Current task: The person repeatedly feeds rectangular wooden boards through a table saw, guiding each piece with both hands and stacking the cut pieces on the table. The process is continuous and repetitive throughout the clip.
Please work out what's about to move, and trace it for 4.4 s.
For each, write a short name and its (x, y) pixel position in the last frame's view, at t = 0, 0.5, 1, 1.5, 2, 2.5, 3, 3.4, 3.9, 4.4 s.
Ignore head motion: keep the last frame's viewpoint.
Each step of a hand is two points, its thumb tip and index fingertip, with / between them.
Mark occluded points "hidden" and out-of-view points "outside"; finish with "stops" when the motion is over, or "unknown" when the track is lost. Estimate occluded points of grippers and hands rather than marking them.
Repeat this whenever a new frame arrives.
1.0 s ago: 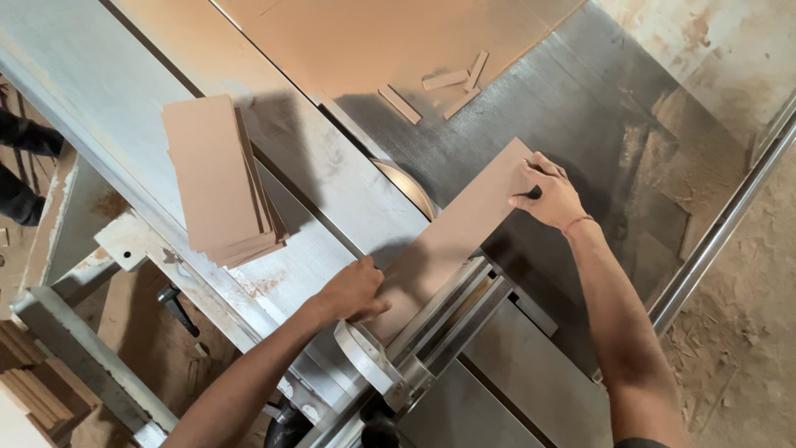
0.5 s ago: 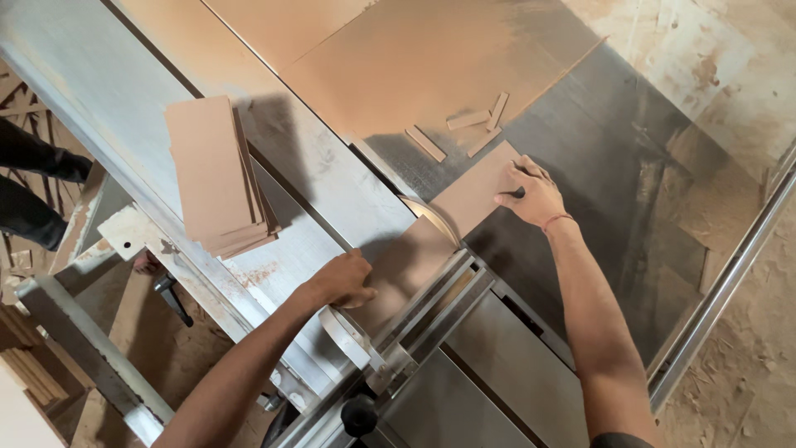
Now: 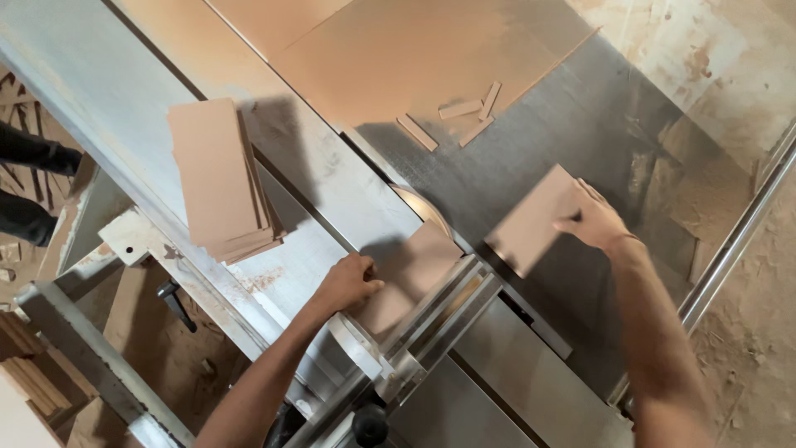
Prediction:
brown rectangular wooden board: (408, 276) (374, 227) (221, 170) (221, 179) (221, 179) (221, 179) (221, 179) (221, 179) (221, 179) hidden
brown rectangular wooden board: (537, 220) (561, 262) (562, 225) (433, 254) (413, 279) (413, 279) (413, 288) (412, 291) (349, 210) (220, 177)
sliding saw table with metal crosscut fence: (313, 268) (310, 275) (310, 275) (310, 275) (310, 275) (315, 270) (320, 290) (316, 293) (282, 317) (288, 318)
left hand: (380, 285)/(371, 276) (331, 243)/(329, 220) (191, 183)/(167, 163) (378, 278)/(376, 255) (381, 290)/(376, 282) (382, 293)/(377, 281) (385, 296)/(378, 287) (387, 293)/(376, 272) (318, 222)/(308, 202) (207, 196)/(179, 179)
right hand: (557, 225)/(578, 182) (559, 216)/(607, 216) (615, 205)/(619, 198) (491, 231)/(492, 219) (513, 315)/(515, 306) (390, 341)/(411, 327) (401, 343)/(399, 342) (400, 341)/(411, 336) (403, 346)/(406, 346) (399, 338)/(403, 337)

